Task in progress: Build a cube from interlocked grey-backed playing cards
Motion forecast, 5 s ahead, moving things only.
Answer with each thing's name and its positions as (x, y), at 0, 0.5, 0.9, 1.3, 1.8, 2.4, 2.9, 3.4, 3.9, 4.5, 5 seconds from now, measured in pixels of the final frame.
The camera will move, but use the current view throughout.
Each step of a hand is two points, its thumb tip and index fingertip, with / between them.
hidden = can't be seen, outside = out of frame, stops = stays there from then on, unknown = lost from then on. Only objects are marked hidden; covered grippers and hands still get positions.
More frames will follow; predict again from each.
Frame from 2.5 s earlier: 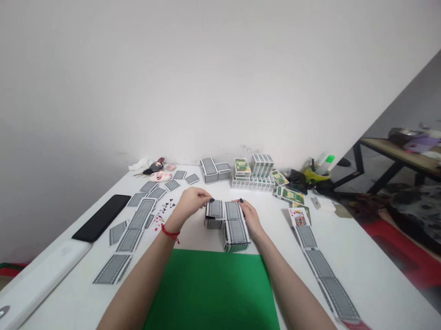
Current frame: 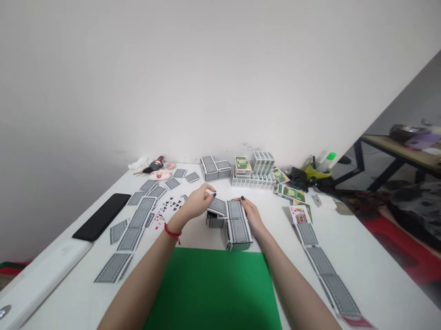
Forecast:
grey-backed playing card: (218, 206) (218, 208) (217, 206) (202, 205) (203, 207) (211, 209) (216, 209) (218, 209) (221, 209) (220, 209) (224, 209)
left hand: (211, 197)/(215, 194) (214, 207)/(217, 194) (218, 216)/(223, 199) (200, 216)/(212, 198) (202, 217)/(211, 203) (211, 218)/(219, 205) (214, 219)/(221, 206) (219, 219)/(224, 201) (225, 220)/(231, 202) (221, 228)/(220, 208) (226, 229)/(222, 205)
right hand: (242, 199)/(233, 201) (241, 199)/(233, 201) (237, 204)/(233, 201) (227, 217)/(224, 197) (226, 220)/(217, 204) (227, 221)/(221, 198) (226, 221)/(221, 197) (239, 202)/(234, 197) (238, 203)/(233, 198) (243, 205)/(235, 201) (249, 204)/(244, 200)

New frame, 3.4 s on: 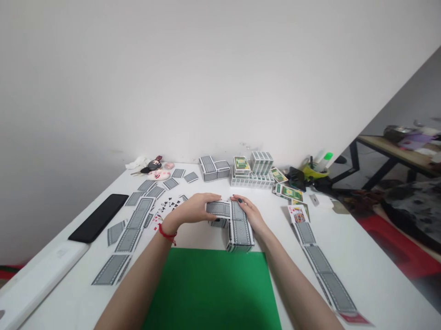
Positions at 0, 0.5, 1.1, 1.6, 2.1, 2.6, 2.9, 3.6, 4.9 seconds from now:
grey-backed playing card: hidden hidden hidden hidden (174, 212) (213, 199) (236, 203) (236, 212) (224, 214)
left hand: (218, 220)/(223, 201) (224, 220)/(230, 202) (220, 228)/(219, 208) (225, 229)/(220, 205) (182, 213)/(182, 211) (198, 189)/(200, 198) (226, 231)/(222, 195) (225, 221)/(224, 203) (224, 229)/(222, 204)
right hand: (238, 202)/(233, 197) (237, 203)/(232, 198) (241, 205)/(234, 201) (248, 204)/(242, 200) (250, 204)/(244, 202) (233, 205)/(232, 194) (241, 200)/(240, 202) (246, 211)/(240, 214) (229, 213)/(228, 216)

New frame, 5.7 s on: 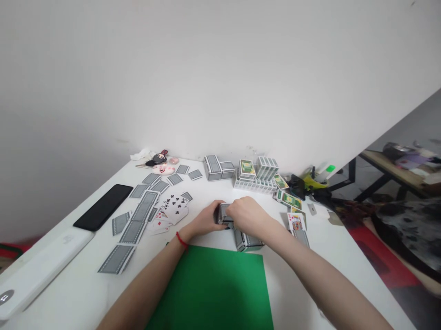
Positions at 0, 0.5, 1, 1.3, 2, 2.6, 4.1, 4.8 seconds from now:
grey-backed playing card: (229, 216) (229, 218) (230, 217) (230, 218) (231, 218) (232, 219) (243, 225) (258, 217)
left hand: (227, 228)/(227, 205) (226, 228)/(227, 205) (227, 229)/(227, 205) (227, 229)/(227, 205) (235, 229)/(230, 203) (234, 228)/(230, 208) (236, 233)/(232, 211) (228, 227)/(233, 208)
right hand: (234, 216)/(235, 219) (231, 215)/(233, 216) (240, 214)/(237, 217) (237, 215)/(237, 218) (236, 215)/(234, 215) (238, 216)/(237, 217) (256, 229)/(242, 226) (265, 220)/(263, 218)

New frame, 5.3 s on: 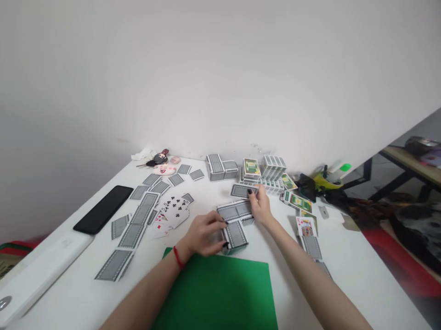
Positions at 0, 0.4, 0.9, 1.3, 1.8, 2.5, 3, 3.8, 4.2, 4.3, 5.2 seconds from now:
interlocked grey-backed card structure: (235, 223) (226, 220) (226, 219) (227, 220) (229, 220) (229, 220) (228, 220) (223, 220) (232, 222) (233, 222) (236, 222)
grey-backed playing card: (244, 191) (223, 190) (260, 214) (259, 229) (246, 232) (230, 229) (232, 231) (222, 230) (227, 228) (230, 229) (228, 231)
left hand: (225, 245)/(228, 229) (243, 267)/(246, 233) (235, 250)/(245, 232) (229, 245)/(240, 229) (227, 238)/(236, 222) (226, 237)/(230, 225) (230, 242)/(232, 236) (209, 236)/(217, 221) (220, 225)/(228, 221) (222, 227)/(231, 221) (214, 228)/(232, 220)
right hand: (251, 192)/(250, 192) (232, 188)/(231, 189) (266, 211)/(265, 212) (264, 231)/(263, 235) (254, 235)/(252, 242) (246, 230)/(243, 236) (247, 231)/(238, 231) (228, 247)/(224, 221) (230, 234)/(233, 224) (231, 232)/(232, 223) (227, 229)/(230, 232)

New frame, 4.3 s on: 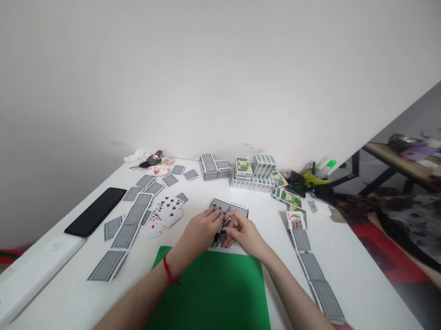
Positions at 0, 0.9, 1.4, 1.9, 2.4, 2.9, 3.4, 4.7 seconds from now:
left hand: (215, 224)/(223, 218) (208, 226)/(225, 217) stops
right hand: (223, 228)/(225, 220) (219, 225)/(223, 228) (221, 224)/(229, 232) (223, 225)/(229, 231) (224, 225)/(228, 231) (221, 225)/(227, 230) (218, 226)/(225, 230) (226, 221)/(232, 222)

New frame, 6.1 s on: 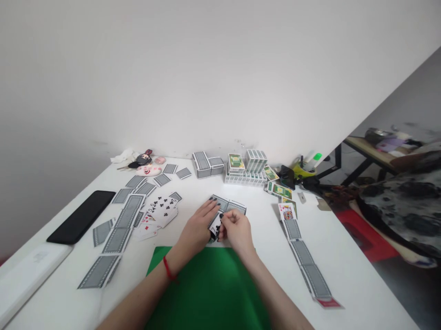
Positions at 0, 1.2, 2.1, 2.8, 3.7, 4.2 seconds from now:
left hand: (205, 224)/(221, 208) (211, 227)/(214, 205) (220, 237)/(221, 215) (216, 236)/(219, 210) stops
right hand: (223, 216)/(224, 220) (218, 243)/(222, 222) (225, 239)/(222, 221) (225, 240)/(218, 226) (224, 238)/(218, 224) (224, 238)/(216, 228)

